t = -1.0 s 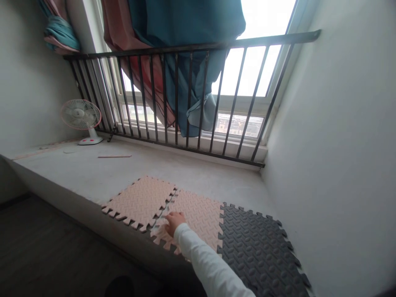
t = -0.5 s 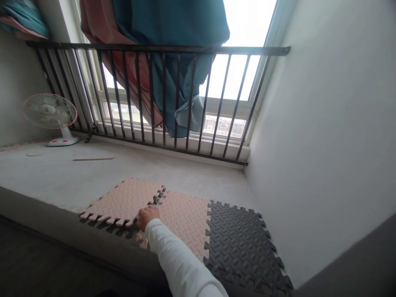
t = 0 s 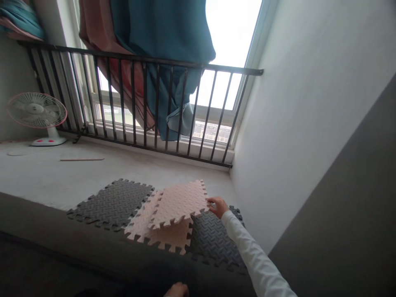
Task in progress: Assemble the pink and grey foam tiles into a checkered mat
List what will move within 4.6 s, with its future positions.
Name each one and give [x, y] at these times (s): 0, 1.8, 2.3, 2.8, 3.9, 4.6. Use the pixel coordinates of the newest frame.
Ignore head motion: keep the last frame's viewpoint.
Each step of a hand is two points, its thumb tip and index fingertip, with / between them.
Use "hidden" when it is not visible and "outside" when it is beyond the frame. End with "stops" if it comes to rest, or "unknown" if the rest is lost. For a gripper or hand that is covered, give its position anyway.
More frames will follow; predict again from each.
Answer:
pink foam tile: [181, 202] [217, 192] stops
left hand: outside/[189, 295] [174, 248]/[169, 235] unknown
right hand: [209, 207]/[205, 202] [214, 203]/[222, 204] [213, 201]/[221, 201] [213, 203]/[217, 202] [222, 208]/[232, 205] [206, 206]/[212, 201]

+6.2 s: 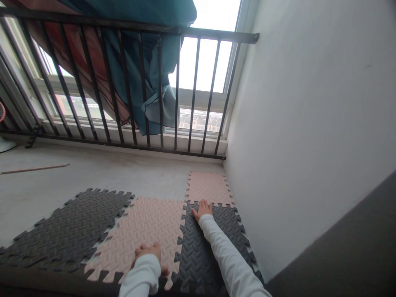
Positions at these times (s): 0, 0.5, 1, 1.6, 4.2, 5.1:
grey foam tile: [75, 224] [75, 224] [75, 224] [75, 224] [110, 191] [176, 171]
left hand: [165, 271]/[154, 245] [164, 271]/[154, 247] [163, 269]/[155, 248] [163, 268]/[154, 245] [108, 207]/[106, 206] [183, 196]/[183, 197]
right hand: [191, 206]/[200, 198] [196, 208]/[201, 200] [199, 209]/[209, 201] [213, 209]/[223, 202] [206, 224]/[211, 203] [207, 227]/[212, 202]

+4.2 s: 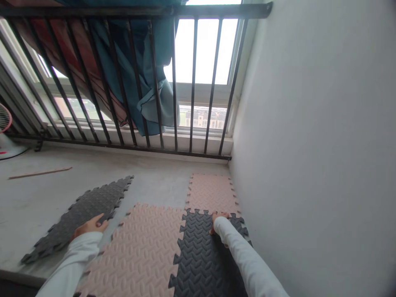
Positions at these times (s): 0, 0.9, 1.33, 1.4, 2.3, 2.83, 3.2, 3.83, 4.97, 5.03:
grey foam tile: [84, 214] [166, 186] stops
left hand: [100, 218]/[100, 215] [182, 204]/[184, 204] [182, 202]/[184, 205] [182, 203]/[184, 205] [183, 201]/[182, 205] [184, 207]/[186, 202] [185, 205]/[185, 203] [189, 212]/[185, 203] [171, 214]/[168, 206] [170, 214]/[167, 206]

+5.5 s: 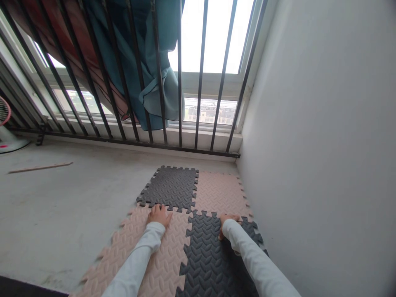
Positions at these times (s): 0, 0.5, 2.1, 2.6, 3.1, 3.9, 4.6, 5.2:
left hand: [169, 213]/[163, 206] [165, 214]/[159, 204] [160, 222]/[150, 206] unknown

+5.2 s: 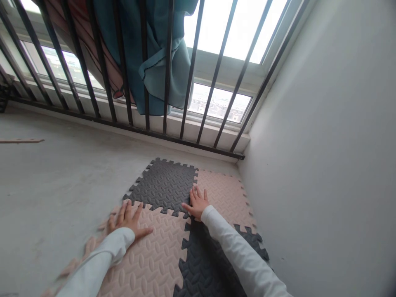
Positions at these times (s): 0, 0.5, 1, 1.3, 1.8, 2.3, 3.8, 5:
pink foam tile: [139, 254] [139, 254] [139, 254] [139, 254] [139, 254] [127, 254] [123, 255] [125, 257]
grey foam tile: [222, 266] [222, 266] [222, 266] [222, 266] [222, 266] [223, 284] hidden outside
left hand: [151, 224]/[140, 204] [151, 224]/[140, 203] [152, 223]/[141, 203] [147, 244]/[147, 216] outside outside outside outside
right hand: [184, 203]/[190, 189] [178, 225]/[184, 205] [166, 239]/[172, 214] [174, 241]/[181, 218] outside/[238, 290] outside unknown

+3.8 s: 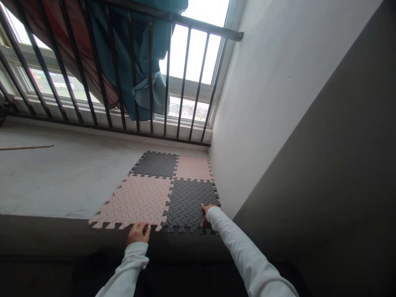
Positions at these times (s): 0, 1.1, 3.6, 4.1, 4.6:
grey foam tile: [155, 164] [155, 164] [123, 202] [122, 202] [121, 211]
pink foam tile: [135, 200] [137, 200] hidden hidden [86, 186]

